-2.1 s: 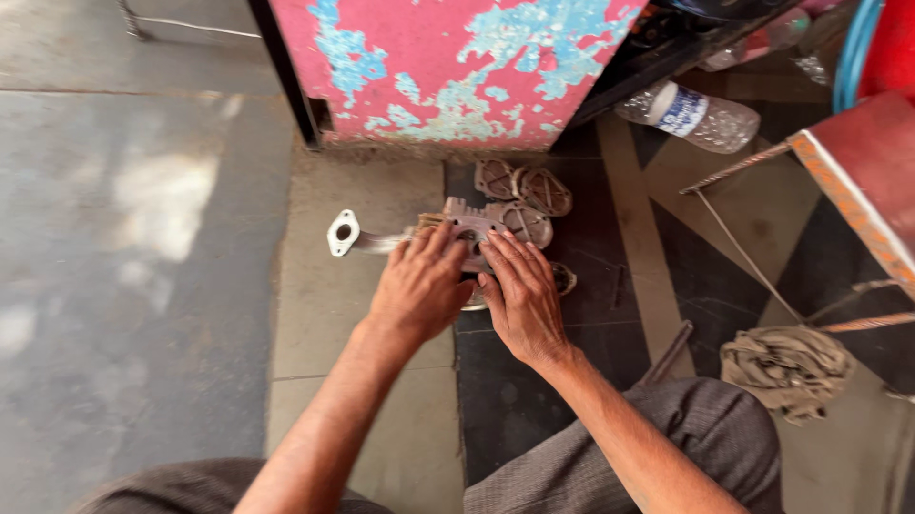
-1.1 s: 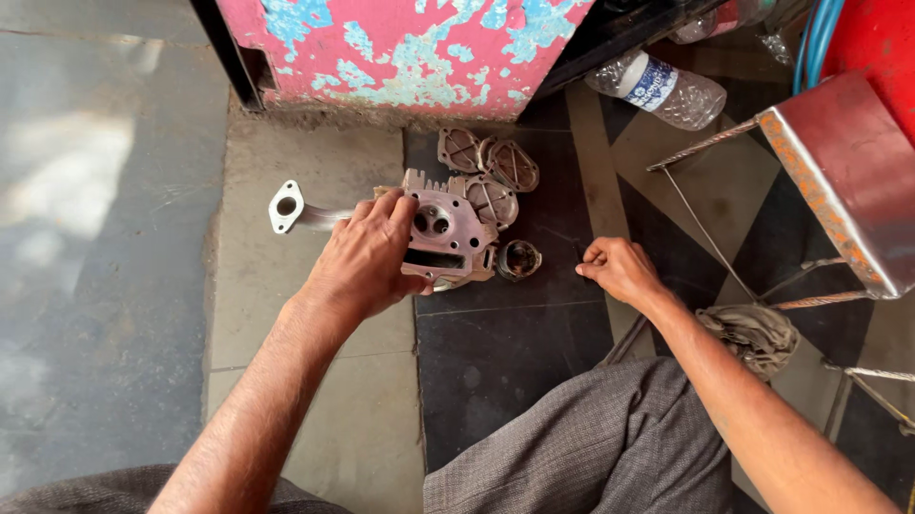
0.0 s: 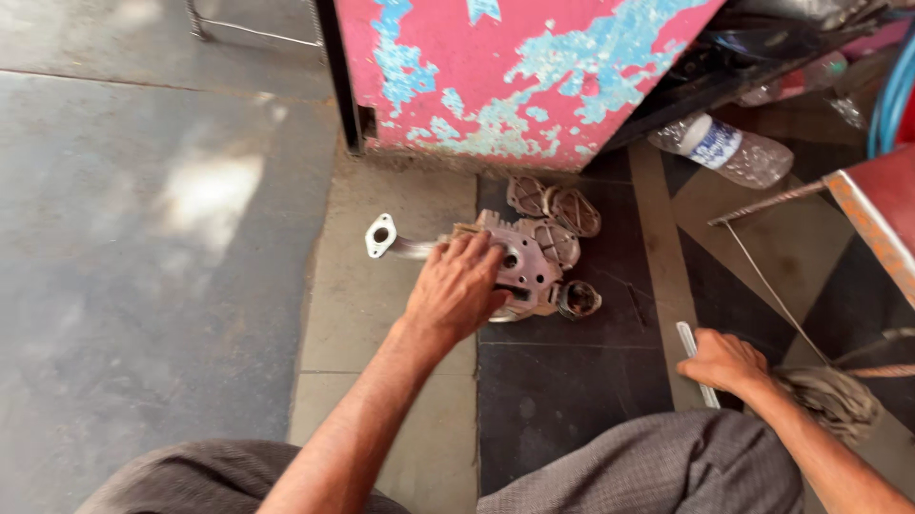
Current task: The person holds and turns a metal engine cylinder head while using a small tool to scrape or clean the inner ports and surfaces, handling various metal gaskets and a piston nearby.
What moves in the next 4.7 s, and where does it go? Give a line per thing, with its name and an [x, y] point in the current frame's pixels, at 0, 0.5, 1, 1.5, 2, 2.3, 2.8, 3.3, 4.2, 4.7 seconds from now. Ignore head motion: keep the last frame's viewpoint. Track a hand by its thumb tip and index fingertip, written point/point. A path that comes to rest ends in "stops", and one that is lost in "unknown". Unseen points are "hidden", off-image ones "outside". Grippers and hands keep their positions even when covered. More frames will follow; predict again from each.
metal cylinder head with intake pipe: [503, 268] [500, 267] [492, 269] [492, 269] [492, 269] [491, 265] [488, 279] [487, 294] [489, 317] [504, 318]
long flat metal scraper: [698, 364] [547, 249] [537, 258] [554, 253] [604, 278] [626, 284] [624, 279] [627, 275] [642, 277] [642, 277]
small thin grey blade: [636, 304] hidden hidden hidden hidden hidden hidden [623, 290] [549, 314] [510, 319]
left hand: [505, 299]/[499, 250] [478, 286]/[475, 243] [586, 415]/[577, 376] [555, 511]/[617, 479] [450, 281]/[410, 295] [482, 273]/[436, 277] [465, 277]/[448, 266] [450, 272]/[445, 261] [465, 328]/[439, 314] [492, 345]/[464, 350]
right hand: [682, 367]/[696, 349] [573, 248]/[573, 247] [574, 265]/[566, 259] [581, 276]/[574, 266] [582, 275]/[577, 285] [613, 287]/[610, 274] [640, 289]/[630, 270] [619, 300]/[630, 296] [563, 328]/[553, 310] [521, 331]/[518, 312]

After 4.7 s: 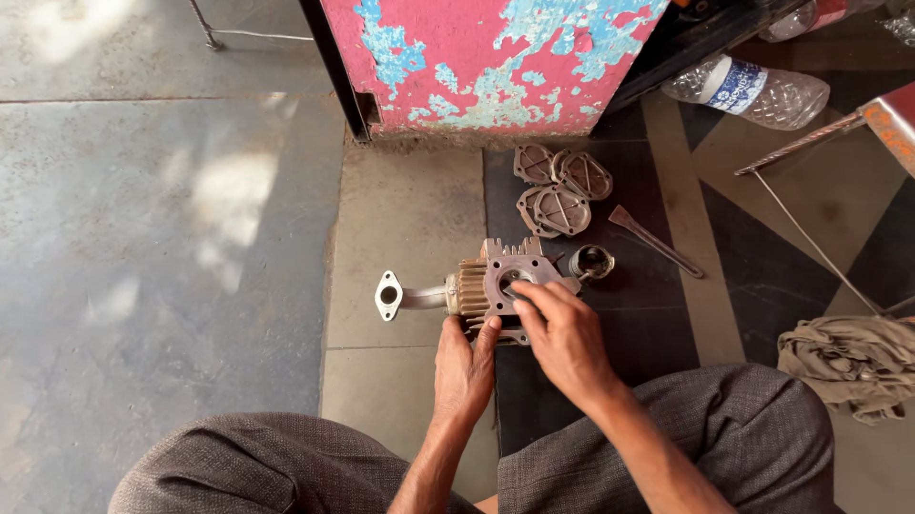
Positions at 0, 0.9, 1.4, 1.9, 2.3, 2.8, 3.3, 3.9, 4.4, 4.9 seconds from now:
metal cylinder head with intake pipe: [508, 291] [496, 288] [497, 284] [508, 286] [511, 288] [519, 278] [524, 275] [501, 259] [489, 265] [484, 259]
small thin grey blade: [510, 291] hidden hidden [498, 297] [574, 222] [582, 262] [590, 256] [580, 255] [534, 232] [525, 226]
left hand: [494, 318]/[472, 325] [487, 318]/[468, 327] [489, 315]/[467, 322] [489, 310]/[469, 317] [488, 306]/[468, 310] [530, 335]/[491, 222] [537, 331]/[503, 226] [515, 293]/[459, 259] [515, 277]/[446, 232] [512, 273]/[443, 228]
right hand: [519, 302]/[517, 284] [499, 291]/[498, 269] [502, 283]/[496, 264] [505, 309]/[501, 289] [588, 225]/[584, 218] [596, 273]/[592, 268] [600, 271]/[596, 256] [591, 268]/[585, 251] [541, 244]/[537, 224] [533, 240]/[528, 219]

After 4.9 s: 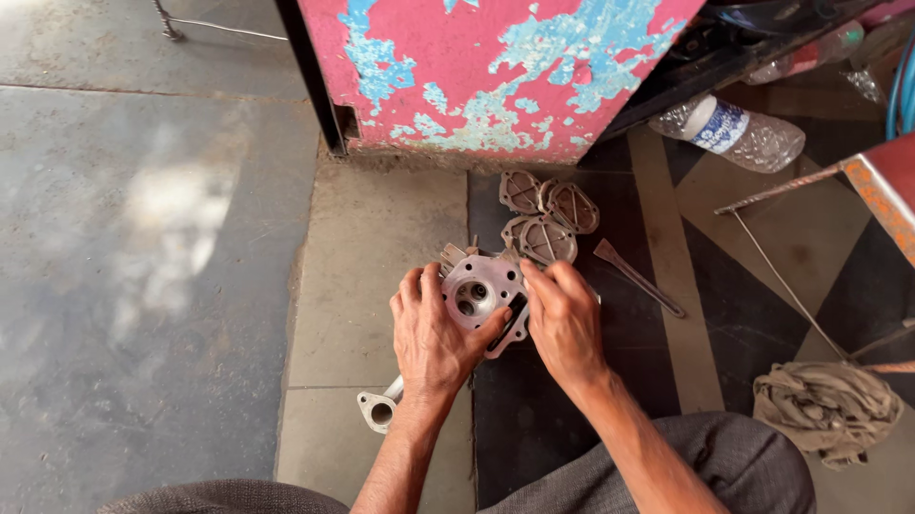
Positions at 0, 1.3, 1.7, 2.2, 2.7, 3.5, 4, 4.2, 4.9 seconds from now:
small thin grey blade: [520, 266] [552, 270] [518, 266] [518, 257] [517, 256] [522, 263] [517, 258] [519, 260] [516, 253]
right hand: [528, 281]/[524, 259] [561, 283]/[558, 265] [526, 278]/[522, 260] [528, 274]/[522, 256] [524, 270]/[518, 253] [529, 272]/[524, 255] [527, 275]/[523, 255] [526, 273]/[520, 254] [528, 266]/[522, 247]

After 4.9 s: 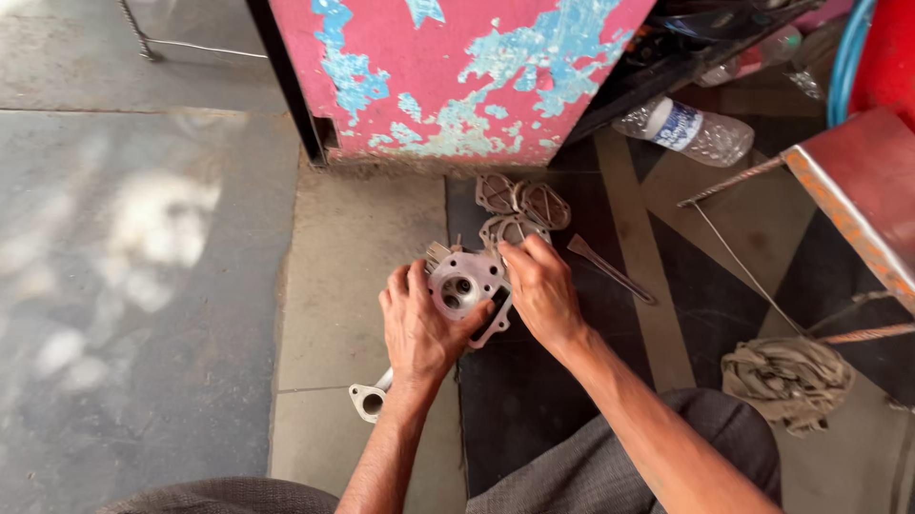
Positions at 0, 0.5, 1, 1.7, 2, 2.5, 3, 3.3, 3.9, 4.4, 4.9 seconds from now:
small thin grey blade: [499, 250] [505, 259] [503, 254] [504, 264] [504, 264] [505, 256] [503, 256] [505, 254] [498, 258] [503, 268] [525, 238]
right hand: [511, 262]/[504, 244] [514, 269]/[509, 251] [516, 269]/[509, 252] [515, 274]/[508, 255] [515, 274]/[509, 256] [516, 271]/[510, 254] [515, 268]/[507, 250] [514, 266]/[507, 248] [509, 272]/[501, 252] [512, 271]/[509, 259] [522, 243]/[522, 235]

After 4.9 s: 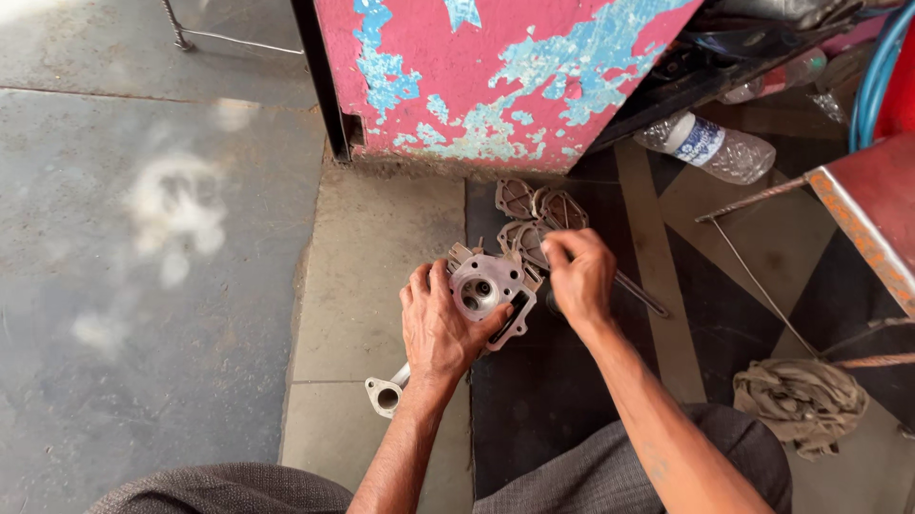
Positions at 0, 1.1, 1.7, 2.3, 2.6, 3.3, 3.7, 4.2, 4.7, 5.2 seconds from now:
small thin grey blade: [545, 244] [502, 265] stops
right hand: [541, 248]/[542, 240] [508, 271]/[506, 257] stops

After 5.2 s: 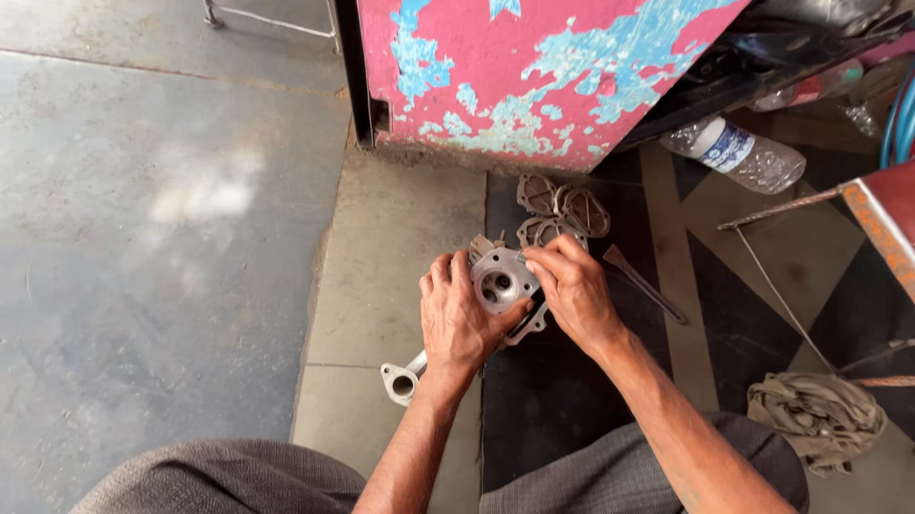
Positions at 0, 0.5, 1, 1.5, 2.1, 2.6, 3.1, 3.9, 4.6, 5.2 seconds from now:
small thin grey blade: [522, 257] [520, 256] [573, 219] [559, 200] [507, 270] [512, 273] [555, 258] [551, 293] [564, 295] [553, 273]
left hand: [522, 307]/[463, 252] [521, 306]/[461, 250] [523, 308]/[466, 253] [522, 308]/[464, 251] [518, 300]/[464, 251] [518, 304]/[463, 250] [502, 289]/[444, 245] [482, 299]/[459, 256] [445, 264]/[444, 262] [553, 325]/[481, 253]
right hand: [527, 263]/[523, 248] [532, 264]/[525, 248] [584, 222]/[578, 214] [565, 221]/[562, 214] [512, 277]/[507, 262] [517, 275]/[512, 259] [562, 267]/[554, 265] [564, 306]/[556, 289] [581, 306]/[574, 291] [558, 287]/[557, 270]

